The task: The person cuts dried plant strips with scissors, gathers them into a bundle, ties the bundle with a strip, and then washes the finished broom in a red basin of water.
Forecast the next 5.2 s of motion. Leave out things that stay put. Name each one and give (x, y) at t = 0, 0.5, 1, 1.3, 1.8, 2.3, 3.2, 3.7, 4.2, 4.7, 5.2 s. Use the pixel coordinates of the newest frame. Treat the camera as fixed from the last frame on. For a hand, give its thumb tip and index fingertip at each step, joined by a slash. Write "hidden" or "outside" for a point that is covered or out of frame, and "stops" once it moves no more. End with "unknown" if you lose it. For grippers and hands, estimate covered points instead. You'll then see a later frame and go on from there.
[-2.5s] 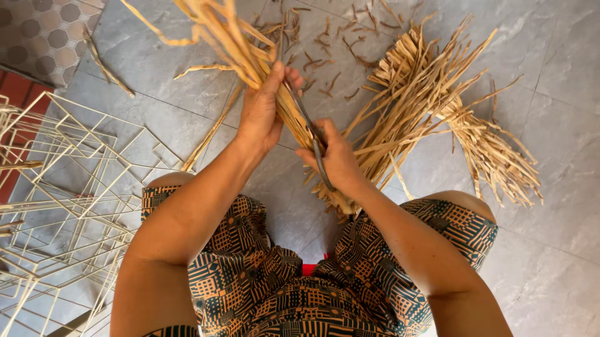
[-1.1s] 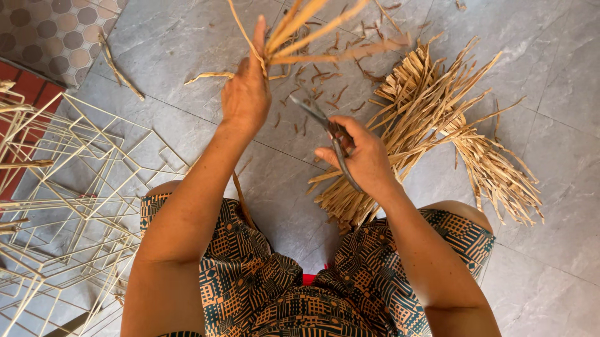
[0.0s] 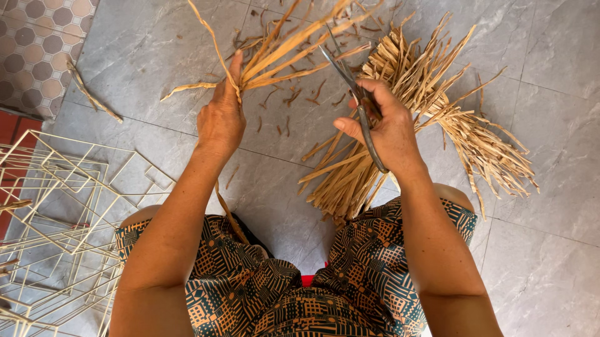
metal scissors: (356, 96) (347, 100) (385, 83) (390, 83) (381, 86) (376, 92) (377, 82) (386, 81) (328, 110) (330, 107) (408, 78)
thick handful of dried plant strips: (236, 92) (238, 92) (230, 91) (238, 98) (224, 97) (213, 102) (217, 116) (228, 122) (226, 122) (229, 123) (237, 137)
left hand: (234, 100)/(234, 54) (234, 104)/(238, 57) (229, 101)/(229, 54) (232, 112)/(240, 67) (227, 107)/(225, 63) (222, 108)/(214, 66) (236, 124)/(235, 82) (246, 131)/(250, 94) (247, 131)/(249, 92) (244, 131)/(247, 93) (235, 141)/(258, 110)
right hand: (334, 127)/(355, 87) (328, 127)/(346, 95) (355, 100)/(374, 77) (362, 96)/(376, 77) (354, 101)/(366, 85) (354, 99)/(359, 92) (356, 89)/(358, 86) (363, 84)/(368, 82) (312, 134)/(329, 103) (313, 129)/(323, 107) (383, 98)/(385, 79)

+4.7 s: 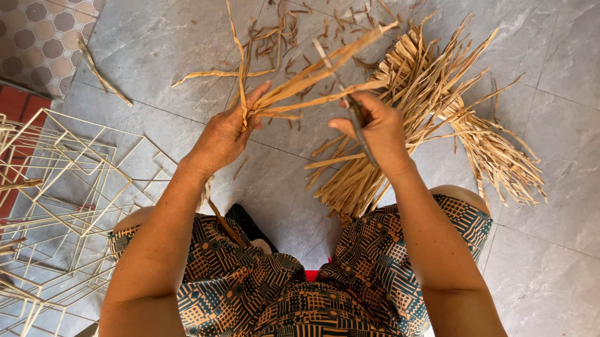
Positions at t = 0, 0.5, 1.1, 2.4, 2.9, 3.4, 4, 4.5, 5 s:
metal scissors: (350, 103) (436, 78) (351, 111) (509, 131) (569, 143) (504, 145) (478, 132) (499, 145) (520, 154)
thick handful of dried plant strips: (246, 114) (252, 129) (279, 149) (438, 153) (391, 133) hidden hidden hidden hidden
small bunch of a few dried plant strips: hidden (238, 103) (238, 103) (238, 103) (238, 103) (225, 112) (234, 92) (211, 77) (126, 99)
left hand: (259, 123)/(266, 84) (249, 133)/(275, 103) (275, 152)/(304, 130) (433, 189)/(435, 153) (382, 167)/(368, 150) (242, 119)/(230, 100) (247, 97)/(241, 87) (226, 77)/(219, 72) (127, 95)/(113, 89)
right hand: (331, 125)/(343, 103) (409, 97)/(410, 77) (337, 131)/(346, 117) (478, 108)/(504, 98) (590, 127)/(590, 120) (516, 123)/(505, 117) (500, 116)/(479, 113) (516, 129)/(498, 120) (532, 117)/(510, 122)

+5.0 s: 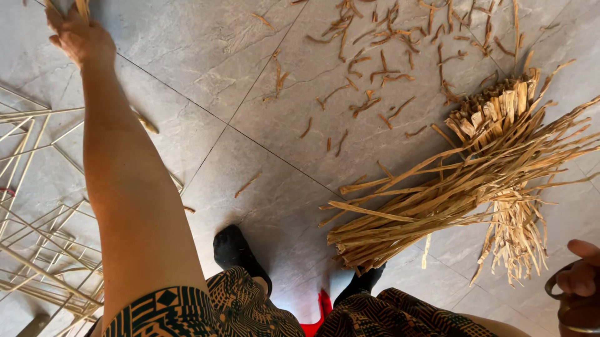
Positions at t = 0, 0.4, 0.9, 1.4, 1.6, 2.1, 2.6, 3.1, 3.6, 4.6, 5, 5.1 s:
metal scissors: (574, 295) (585, 293) (570, 289) (518, 301) (455, 300) (438, 281) (428, 300) (395, 327) (523, 317) (596, 332) (598, 333) (593, 325)
small bunch of a few dried plant strips: (80, 19) (141, 42) (415, 172) outside outside outside outside outside outside outside outside outside
left hand: (81, 5)/outside (144, 38)/(123, 26) (426, 136)/(431, 129) (556, 272)/(525, 252) (538, 205)/(514, 191) (545, 240)/(536, 197) (449, 251)/(545, 139) (326, 120)/(412, 68) outside/(494, 262) outside/(422, 322) outside/(405, 317) outside/(404, 315)
right hand: outside/(581, 253) (595, 276)/(597, 260) (511, 279)/(541, 264) (458, 309)/(484, 287) (419, 314)/(442, 287) (400, 293)/(425, 266) (391, 310)/(394, 289) outside/(369, 316) (482, 318)/(500, 270) (551, 330)/(550, 291) (546, 329)/(561, 290) (549, 324)/(553, 282)

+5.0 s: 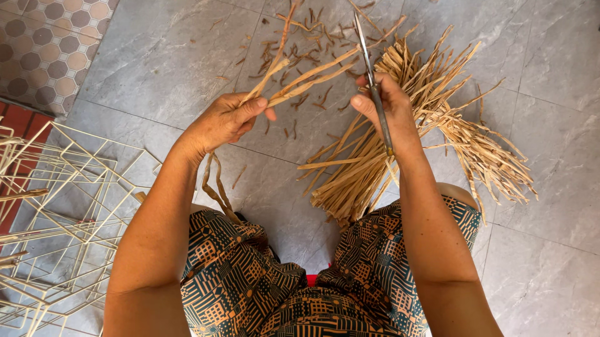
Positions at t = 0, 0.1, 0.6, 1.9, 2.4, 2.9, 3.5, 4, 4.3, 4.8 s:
metal scissors: (374, 88) (374, 88) (345, 105) (398, 146) (498, 169) (410, 211) stops
small bunch of a few dried plant strips: (248, 108) (249, 108) (252, 113) (361, 142) (358, 135) hidden hidden hidden hidden hidden
large untied bundle of dried plant strips: (382, 139) (382, 139) (382, 139) (382, 139) (382, 139) (402, 128) (400, 124) (431, 75) (405, 98) (436, 94)
left hand: (266, 98)/(272, 120) (267, 100)/(273, 122) (276, 108)/(279, 122) (370, 154)/(366, 109) (359, 148)/(356, 139) (352, 165)/(331, 143) (369, 180)/(349, 166) (375, 168)/(367, 114) (360, 170)/(356, 146) (363, 117)/(358, 102)
right hand: (351, 101)/(359, 86) (352, 98)/(359, 86) (327, 126)/(336, 100) (365, 127)/(377, 113) (480, 161)/(479, 163) (405, 211)/(417, 206) (369, 173)/(365, 172) (378, 160)/(381, 133) (351, 166)/(358, 136) (345, 144)/(360, 97)

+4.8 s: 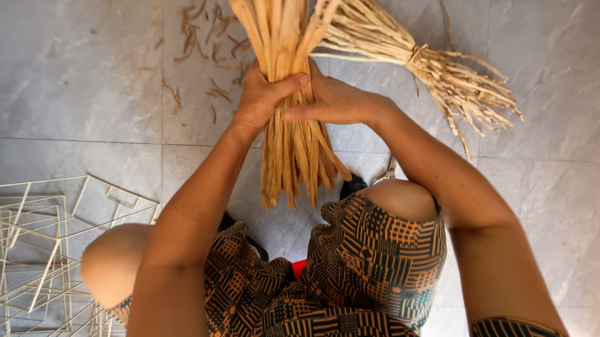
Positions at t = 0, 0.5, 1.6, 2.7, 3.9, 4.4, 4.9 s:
large untied bundle of dried plant strips: (286, 89) (240, 104) (250, 98) (252, 84) (240, 93) (260, 92) (258, 86)
left hand: (304, 80)/(296, 61) (251, 85)/(248, 56) (264, 96)/(274, 67) (279, 80)/(267, 51) (249, 70)/(265, 57) (282, 88)/(274, 54) (279, 77)/(269, 58)
right hand: (288, 121)/(296, 54) (238, 158)/(248, 48) (287, 25)/(273, 41) (279, 30)/(282, 37) (276, 41)/(271, 33) (284, 24)/(274, 15) outside

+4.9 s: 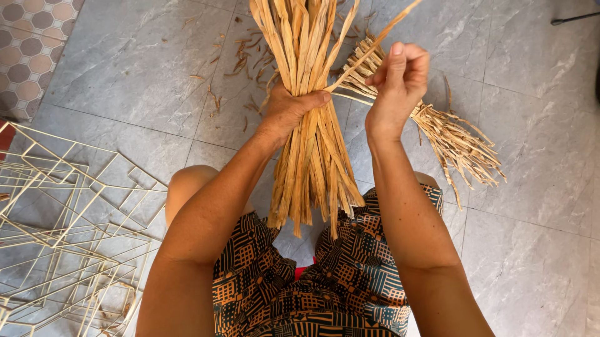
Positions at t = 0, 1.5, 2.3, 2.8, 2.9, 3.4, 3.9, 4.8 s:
large untied bundle of dried plant strips: (307, 101) (315, 103) (304, 96) (317, 96) (317, 99) (304, 107) stops
left hand: (326, 96)/(319, 83) (332, 105)/(331, 84) (322, 94)/(311, 70) (328, 121)/(288, 56) (328, 122)/(287, 52) (319, 120)/(321, 108) (319, 107)/(314, 92) (313, 95)/(326, 95)
right hand: (387, 44)/(384, 50) (353, 52)/(343, 54) (366, 64)/(337, 47) (303, 81)/(321, 52) (307, 79)/(320, 53) (305, 83)/(308, 63) (315, 72)/(316, 68) (334, 68)/(327, 68)

